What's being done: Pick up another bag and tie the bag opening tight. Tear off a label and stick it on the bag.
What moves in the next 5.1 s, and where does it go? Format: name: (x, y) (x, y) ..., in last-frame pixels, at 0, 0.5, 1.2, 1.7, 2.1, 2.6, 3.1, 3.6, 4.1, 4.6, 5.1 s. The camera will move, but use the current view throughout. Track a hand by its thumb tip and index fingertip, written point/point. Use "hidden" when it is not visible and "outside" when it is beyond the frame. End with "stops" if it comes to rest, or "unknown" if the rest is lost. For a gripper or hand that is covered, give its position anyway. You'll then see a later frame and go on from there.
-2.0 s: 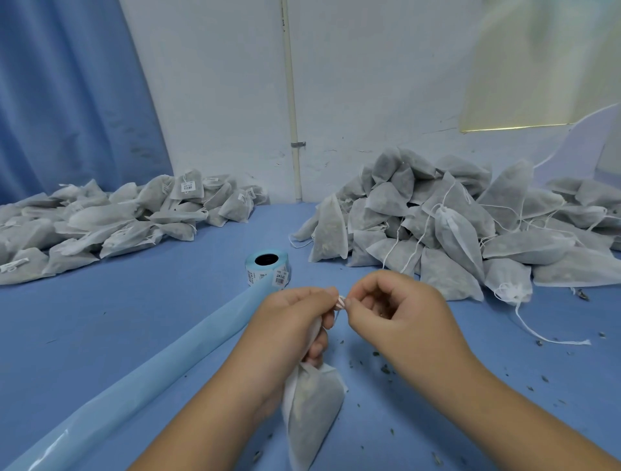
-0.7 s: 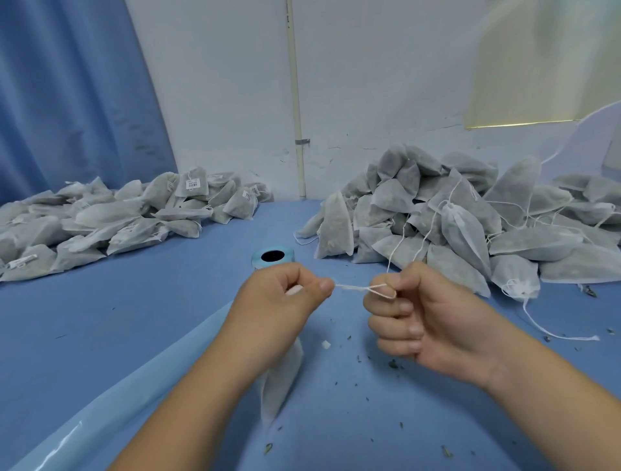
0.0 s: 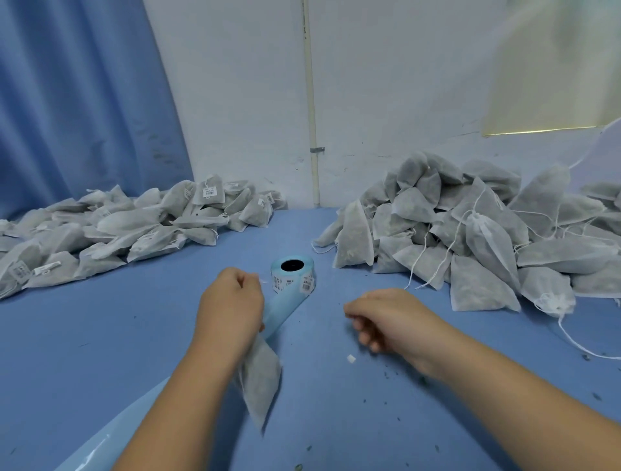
white mesh drawstring bag: (259, 379) (269, 376) (266, 380) (267, 343) (270, 307) (268, 315) (262, 314) stops
blue label roll with trailing backing strip: (292, 274) (286, 271) (287, 272) (291, 269) (304, 266) (305, 272) (305, 270) (304, 270) (306, 264) stops
left hand: (249, 272)/(253, 290) (253, 286)/(255, 300) (250, 291)/(250, 306) (275, 264)/(264, 269) (309, 270)/(291, 258) (308, 268)/(294, 269) (309, 266)/(298, 268) (309, 264)/(298, 268) (312, 270)/(300, 271) stops
right hand: (345, 311)/(354, 321) (295, 275)/(312, 287) (319, 284)/(318, 289) (299, 285)/(308, 294) (299, 283)/(309, 298) (308, 286)/(310, 292) (313, 274)/(312, 286) (311, 282)/(313, 282) (315, 279)/(315, 284) (317, 280)/(316, 283) (317, 286)/(317, 287)

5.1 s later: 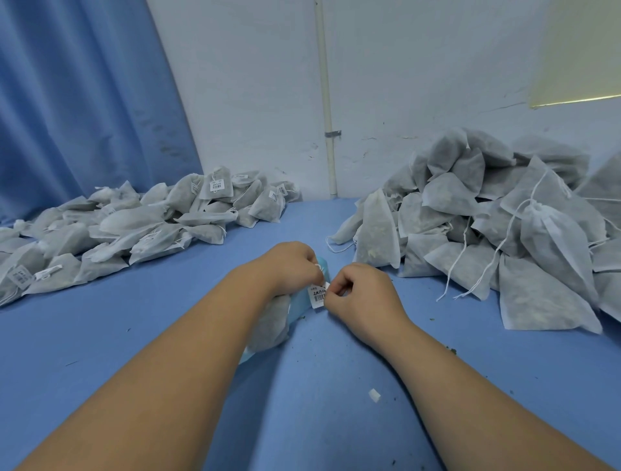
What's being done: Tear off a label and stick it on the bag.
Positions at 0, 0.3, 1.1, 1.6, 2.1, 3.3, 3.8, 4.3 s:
white mesh drawstring bag: (271, 325) (271, 326) (271, 327) (271, 326) (269, 325) (371, 425) outside outside
blue label roll with trailing backing strip: (320, 271) (320, 271) (321, 271) (321, 271) (320, 270) hidden (309, 295) (309, 295)
white barcode label: (316, 296) (317, 296) (320, 295) (321, 294) (332, 291) (446, 311) (439, 328) (461, 374)
left hand: (323, 279)/(312, 276) (323, 278)/(313, 276) (324, 278)/(315, 275) (323, 279)/(312, 275) (320, 274)/(312, 274) (363, 273)/(377, 259) (426, 365)/(436, 336) (412, 364)/(430, 361)
right hand: (332, 295)/(333, 297) (331, 301)/(333, 303) (327, 310)/(328, 311) (327, 313)/(330, 317) (341, 291)/(347, 292) (449, 358)/(471, 337) (528, 361)/(458, 357) (591, 391)/(473, 379)

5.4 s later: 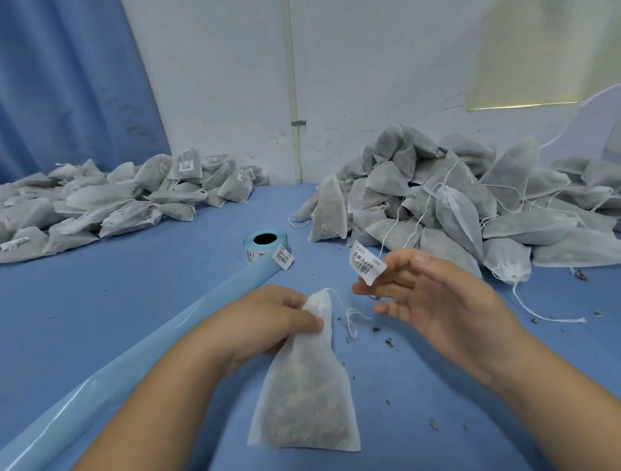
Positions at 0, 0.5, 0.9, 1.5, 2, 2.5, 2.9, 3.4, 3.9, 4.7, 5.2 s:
white mesh drawstring bag: (306, 384) (293, 384) (302, 381) (301, 381) (343, 376) (349, 383) (348, 387) (350, 405) (344, 370) (362, 381) (361, 361)
white barcode label: (366, 263) (357, 275) (350, 285) (345, 292) (333, 301) (334, 312) (326, 333) (313, 366) (351, 315) (348, 327) (366, 305)
left hand: (319, 328)/(316, 336) (330, 326)/(340, 325) (327, 317)/(340, 322) (333, 317)/(341, 312) (346, 304)/(335, 315) (355, 307)/(346, 330) (347, 313)/(336, 324) (362, 324)/(339, 330) (342, 291)/(335, 301) (362, 299)/(360, 303) (359, 305)/(366, 287)
right hand: (409, 262)/(378, 272) (402, 270)/(366, 278) (386, 276)/(362, 292) (382, 280)/(359, 298) (370, 291)/(344, 305) (363, 301)/(343, 314) (363, 333)/(344, 338) (351, 366)/(332, 361) (360, 320)/(364, 319) (343, 327)/(363, 322) (346, 310)/(374, 278)

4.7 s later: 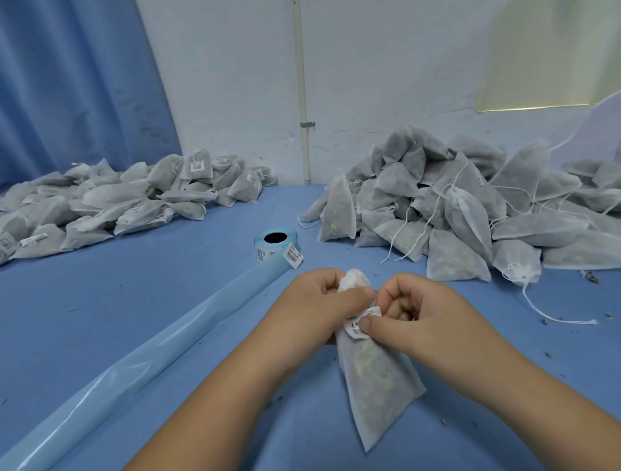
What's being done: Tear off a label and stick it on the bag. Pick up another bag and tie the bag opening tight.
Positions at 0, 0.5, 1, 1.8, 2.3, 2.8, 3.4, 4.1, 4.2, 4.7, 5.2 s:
white mesh drawstring bag: (375, 374) (368, 355) (386, 349) (377, 359) (371, 355) (374, 347) (274, 230) (127, 171) stops
white barcode label: (360, 323) (378, 302) (379, 307) (382, 307) (368, 298) (365, 293) (209, 184) hidden hidden hidden hidden
left hand: (374, 296)/(372, 300) (372, 302)/(378, 285) (384, 323)/(388, 309) (383, 293)/(368, 306) (372, 266)/(372, 284) (364, 287)/(376, 293) (191, 233)/(239, 219) (195, 232)/(208, 236) (223, 230)/(230, 235) (286, 261)/(285, 266) (288, 254)/(292, 256)
right hand: (355, 323)/(374, 319) (358, 306)/(385, 276) (375, 285)/(396, 311) (373, 278)/(359, 297) (356, 313)/(343, 298) (365, 282)/(344, 301) (230, 214)/(225, 224) (289, 157)/(295, 164) (337, 175)/(340, 182) (328, 217)/(340, 205) (331, 217)/(344, 212)

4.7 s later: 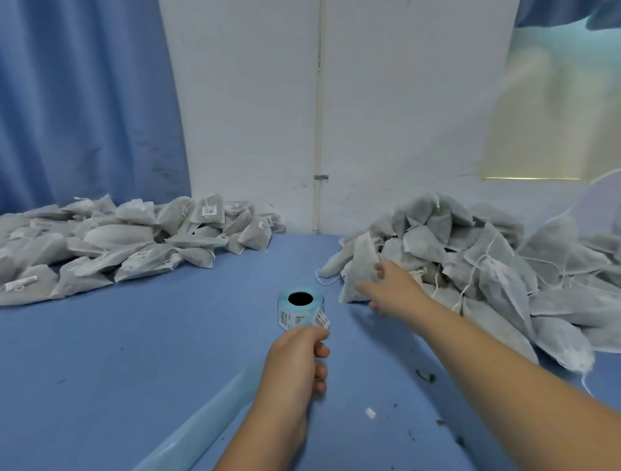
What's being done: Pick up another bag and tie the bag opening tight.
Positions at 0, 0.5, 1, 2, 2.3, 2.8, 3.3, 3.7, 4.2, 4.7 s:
white mesh drawstring bag: (360, 269) (361, 263) (376, 326) (384, 410) outside outside outside outside outside outside
left hand: (324, 334)/(325, 340) (328, 326)/(333, 330) (380, 330)/(382, 334) (350, 398)/(391, 406) (456, 440)/(488, 452) (418, 355)/(441, 357) (462, 422)/(461, 457) (430, 381)/(437, 406) (454, 410)/(442, 440) (449, 423)/(457, 459)
right hand: (359, 280)/(369, 267) (355, 277)/(368, 272) (363, 367)/(355, 344) (429, 370)/(422, 406) (451, 351)/(447, 376) (412, 395)/(426, 432) (433, 389)/(449, 420) (461, 369)/(457, 364) (436, 411)/(452, 428) (452, 439)/(449, 445)

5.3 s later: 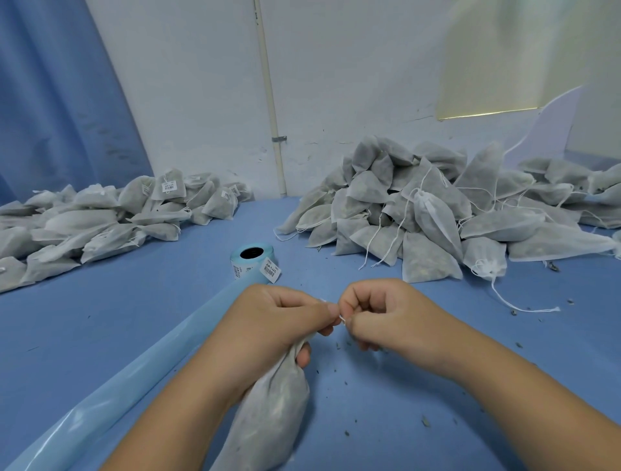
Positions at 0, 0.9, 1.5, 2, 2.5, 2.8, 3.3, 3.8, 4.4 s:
white mesh drawstring bag: (269, 413) (273, 417) (273, 412) (279, 406) (286, 398) (285, 399) (284, 401) (282, 404) (286, 407)
left hand: (338, 307)/(337, 325) (332, 305)/(331, 328) (329, 305)/(342, 306) (323, 292)/(331, 306) (325, 288)/(331, 293) (320, 285)/(325, 289) (323, 291)/(332, 296) (323, 292)/(323, 327) (323, 290)/(324, 316)
right hand: (351, 327)/(343, 331) (334, 319)/(317, 324) (332, 319)/(326, 329) (334, 315)/(331, 325) (329, 322)/(319, 315) (333, 294)/(325, 301) (326, 305)/(329, 323) (329, 308)/(329, 323) (324, 309)/(319, 314)

